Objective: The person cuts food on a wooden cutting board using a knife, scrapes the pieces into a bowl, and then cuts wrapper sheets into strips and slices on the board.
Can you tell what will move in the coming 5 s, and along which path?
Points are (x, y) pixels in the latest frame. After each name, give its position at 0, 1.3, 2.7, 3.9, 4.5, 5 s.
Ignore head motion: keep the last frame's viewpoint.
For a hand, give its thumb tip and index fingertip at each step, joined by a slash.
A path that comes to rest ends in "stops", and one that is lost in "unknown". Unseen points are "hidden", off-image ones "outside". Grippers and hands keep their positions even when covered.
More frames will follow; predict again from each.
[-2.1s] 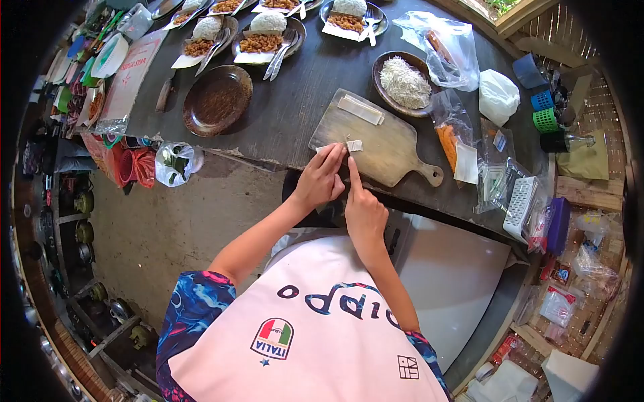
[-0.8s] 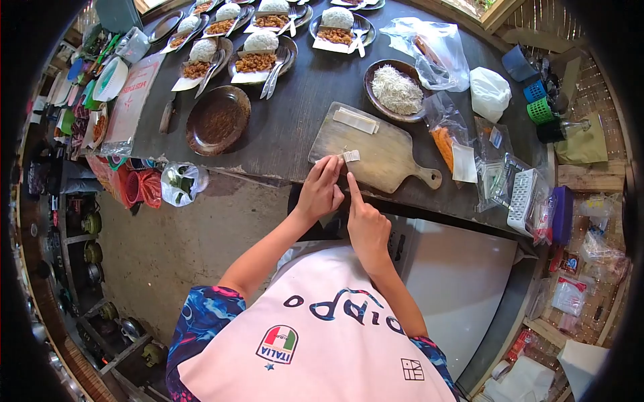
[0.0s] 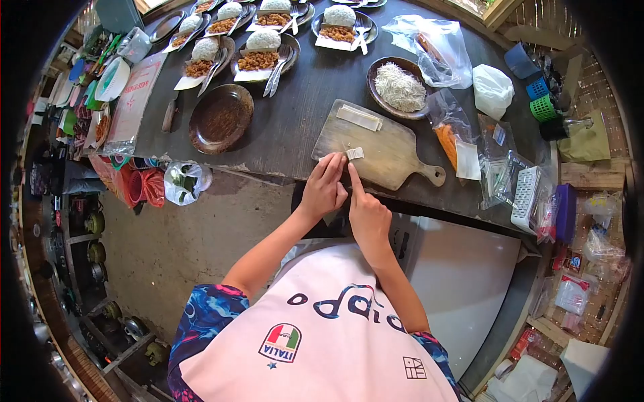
small kitchen knife: (348, 159) (376, 176) (371, 172) (367, 162) (370, 175) (365, 162)
folded pale wrapper strip: (338, 157) (355, 162) (357, 163) stops
left hand: (339, 185)/(341, 158) (353, 182)/(365, 162) (355, 189)/(362, 161) stops
right hand: (353, 194)/(353, 165) (380, 213)/(381, 188) (376, 208)/(375, 178) (374, 201)/(375, 173) (376, 211)/(375, 183) (375, 201)/(374, 172)

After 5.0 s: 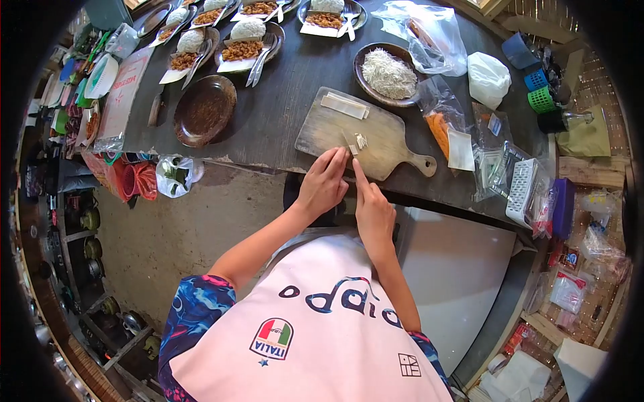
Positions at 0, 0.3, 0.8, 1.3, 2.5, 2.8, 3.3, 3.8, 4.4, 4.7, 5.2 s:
small kitchen knife: (350, 152) (352, 157) (351, 155) (355, 164) (351, 156) (355, 166) (351, 154) (353, 162) (349, 156) (349, 155) (351, 163)

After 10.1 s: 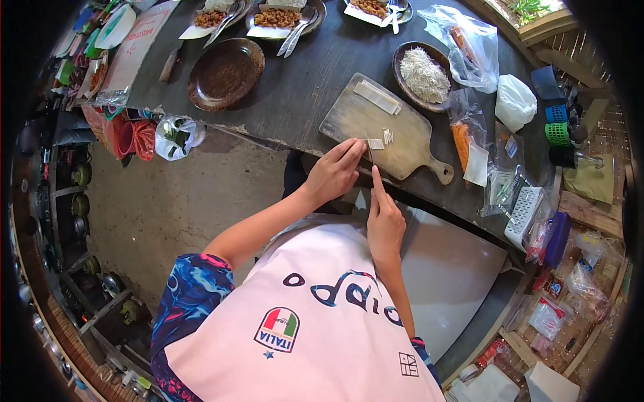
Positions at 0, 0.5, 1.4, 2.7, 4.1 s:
left hand: (352, 170)/(363, 144) (352, 170)/(362, 144) (349, 161)/(360, 144) (347, 161)/(362, 144) (364, 154)/(371, 145)

